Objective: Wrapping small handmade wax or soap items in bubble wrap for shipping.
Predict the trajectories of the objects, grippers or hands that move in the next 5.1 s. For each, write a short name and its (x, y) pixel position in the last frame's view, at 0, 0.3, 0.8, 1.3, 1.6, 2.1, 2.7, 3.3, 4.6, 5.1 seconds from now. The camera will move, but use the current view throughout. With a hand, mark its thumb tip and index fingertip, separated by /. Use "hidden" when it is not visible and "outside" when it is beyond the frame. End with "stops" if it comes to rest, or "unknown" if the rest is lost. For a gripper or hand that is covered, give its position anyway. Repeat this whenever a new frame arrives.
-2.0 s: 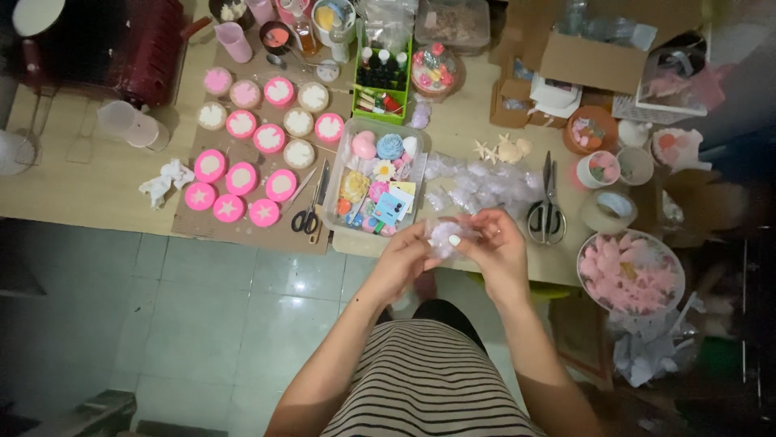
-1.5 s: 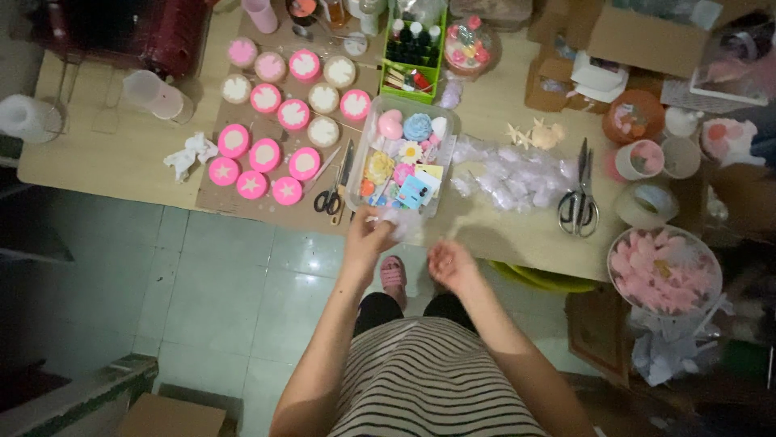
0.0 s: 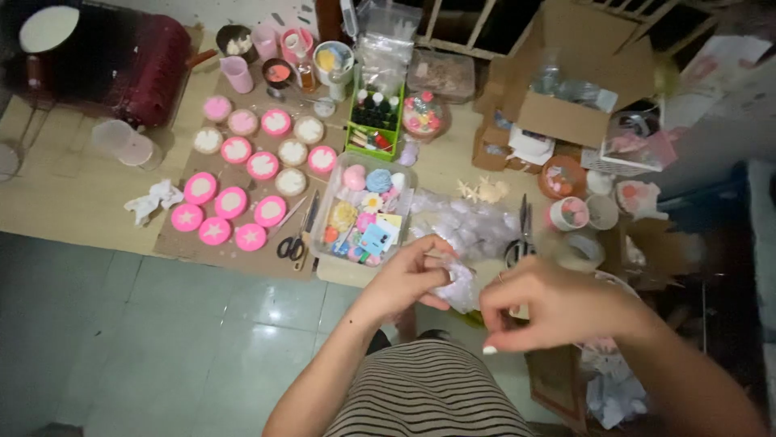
small lilac wax piece in clear wrap: (456, 285) (480, 308) (487, 309) (491, 301) (493, 304) (495, 312) (479, 328) (437, 302) (421, 171) (414, 174)
left hand: (448, 277)/(455, 258) (470, 282)/(487, 280) (481, 282)/(492, 281) (485, 316)/(489, 299) (480, 319)/(491, 305) (480, 327)/(483, 293) (470, 345)/(470, 311) (430, 317)/(422, 297) (370, 297)/(361, 291) (378, 296)/(370, 289)
right hand: (493, 348)/(507, 329) (508, 323)/(517, 308) (508, 317)/(521, 300) (505, 304)/(522, 289) (513, 307)/(523, 294) (514, 312)/(488, 275) (477, 312)/(462, 302) (460, 290)/(445, 288) (429, 190)/(426, 173) (449, 216)/(463, 197)

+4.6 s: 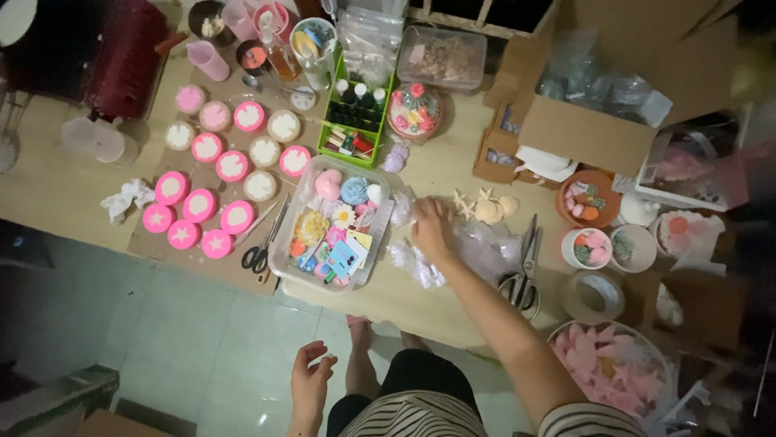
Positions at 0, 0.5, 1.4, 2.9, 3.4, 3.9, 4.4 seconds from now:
large silver scissors: (527, 267) (527, 267) (501, 257) hidden hidden hidden outside
left hand: (328, 356)/(322, 345) (340, 352)/(335, 340) (358, 339)/(359, 331) outside outside outside outside
right hand: (417, 225)/(413, 205) (435, 260)/(455, 239) (493, 296)/(514, 284) unknown

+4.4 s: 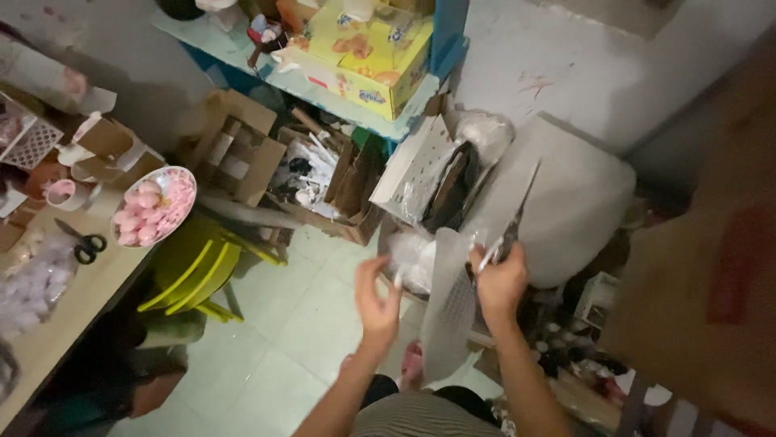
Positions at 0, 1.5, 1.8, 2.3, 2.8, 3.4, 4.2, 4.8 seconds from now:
large silver scissors: (512, 228) (425, 365) (407, 353) (413, 363) (410, 356) (406, 359) outside outside
bubble wrap sheet on a roll: (453, 291) (343, 304) (329, 318) (380, 349) (373, 403) (361, 398) outside outside
left hand: (412, 292)/(405, 271) (279, 323)/(249, 295) (280, 336)/(255, 317) (319, 367)/(304, 346) (338, 381)/(349, 373) (329, 385)/(331, 354) outside/(254, 399) outside/(272, 384)
right hand: (473, 253)/(495, 251) (400, 368)/(405, 370) (369, 360)/(383, 356) (376, 376)/(390, 373) (379, 380)/(389, 374) (379, 383)/(393, 376) outside outside

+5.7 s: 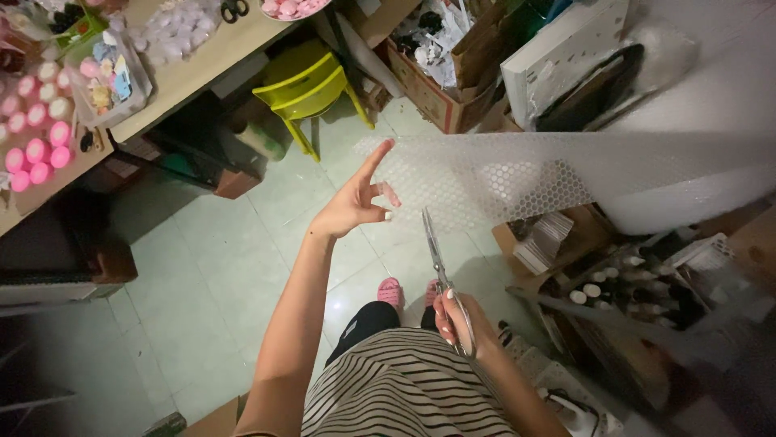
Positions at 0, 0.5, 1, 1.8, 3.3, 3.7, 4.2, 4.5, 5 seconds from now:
large silver scissors: (441, 277) (444, 282) (473, 283) (467, 259) (469, 264) (490, 287) (491, 255) (492, 254) (498, 251)
right hand: (447, 288)/(440, 316) (449, 301)/(444, 324) (487, 293)/(463, 317) (479, 268)/(462, 297) (476, 280)/(474, 310) (496, 295)/(477, 317) (504, 261)/(477, 286) (507, 259)/(481, 288) (517, 256)/(487, 285)

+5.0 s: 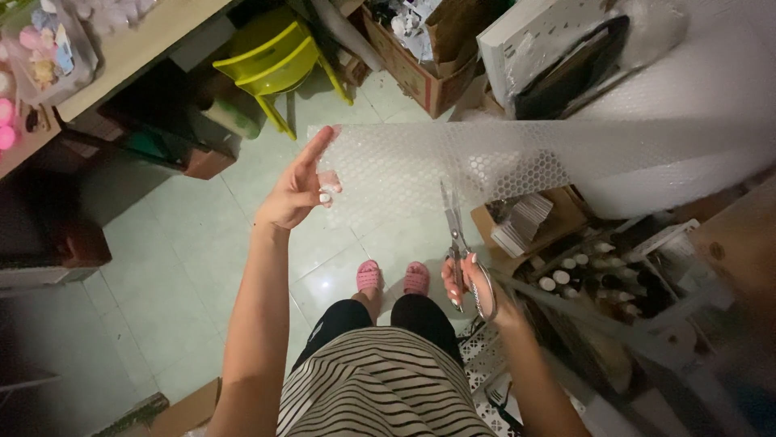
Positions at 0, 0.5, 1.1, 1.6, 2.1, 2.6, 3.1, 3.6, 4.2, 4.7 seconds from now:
large silver scissors: (458, 245) (460, 247) (455, 249) (454, 250) (454, 251) (458, 253) (456, 255) (458, 269) (450, 262) (460, 275)
bubble wrap sheet on a roll: (443, 164) (443, 164) (441, 163) (441, 164) (441, 165) (442, 173) (439, 187) (439, 192) (436, 202) (440, 204)
left hand: (323, 205)/(329, 131) (324, 205)/(329, 130) (321, 203)/(328, 130) (323, 204)/(329, 129) (323, 204)/(329, 131) (324, 218)/(331, 143) (325, 232)/(331, 157) (341, 233)/(333, 169) (336, 252)/(335, 187) (349, 231)/(344, 217)
right hand: (476, 252)/(447, 280) (475, 254)/(452, 283) (469, 256)/(451, 287) (471, 257)/(449, 286) (470, 258)/(451, 290) (471, 263)/(455, 293) (466, 266)/(455, 297) (467, 278)/(457, 307) (461, 267)/(450, 300) (462, 286)/(466, 315)

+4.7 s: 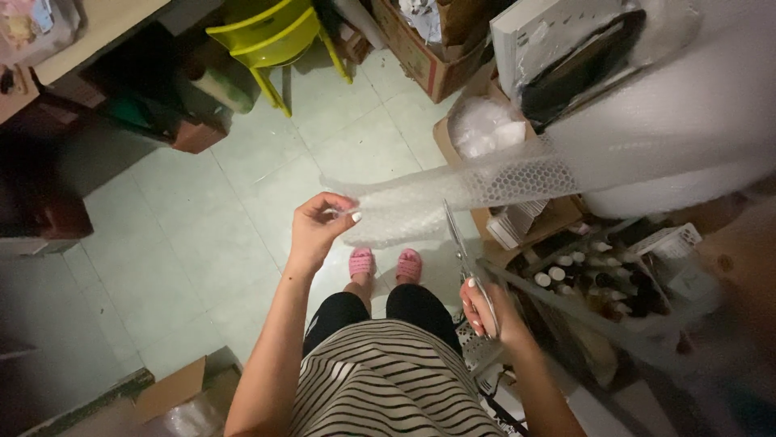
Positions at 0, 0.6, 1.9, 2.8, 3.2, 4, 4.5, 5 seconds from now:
large silver scissors: (466, 267) (472, 279) (453, 238) (448, 234) (448, 238) (443, 230) (438, 219) (436, 212)
bubble wrap sheet on a roll: (451, 194) (460, 158) (452, 161) (444, 163) (438, 160) (457, 166) (452, 163) (445, 151)
left hand: (354, 219)/(349, 204) (355, 225)/(359, 146) (344, 235)/(349, 146) (341, 244)/(343, 158) (348, 219)/(349, 190) (340, 231)/(334, 146) (339, 236)/(336, 152) (338, 238)/(337, 156)
right hand: (468, 279)/(470, 307) (477, 293)/(477, 322) (468, 251)/(444, 279) (456, 244)/(445, 278) (453, 254)/(451, 282) (459, 242)/(439, 272) (453, 228)/(432, 261) (453, 215)/(436, 251)

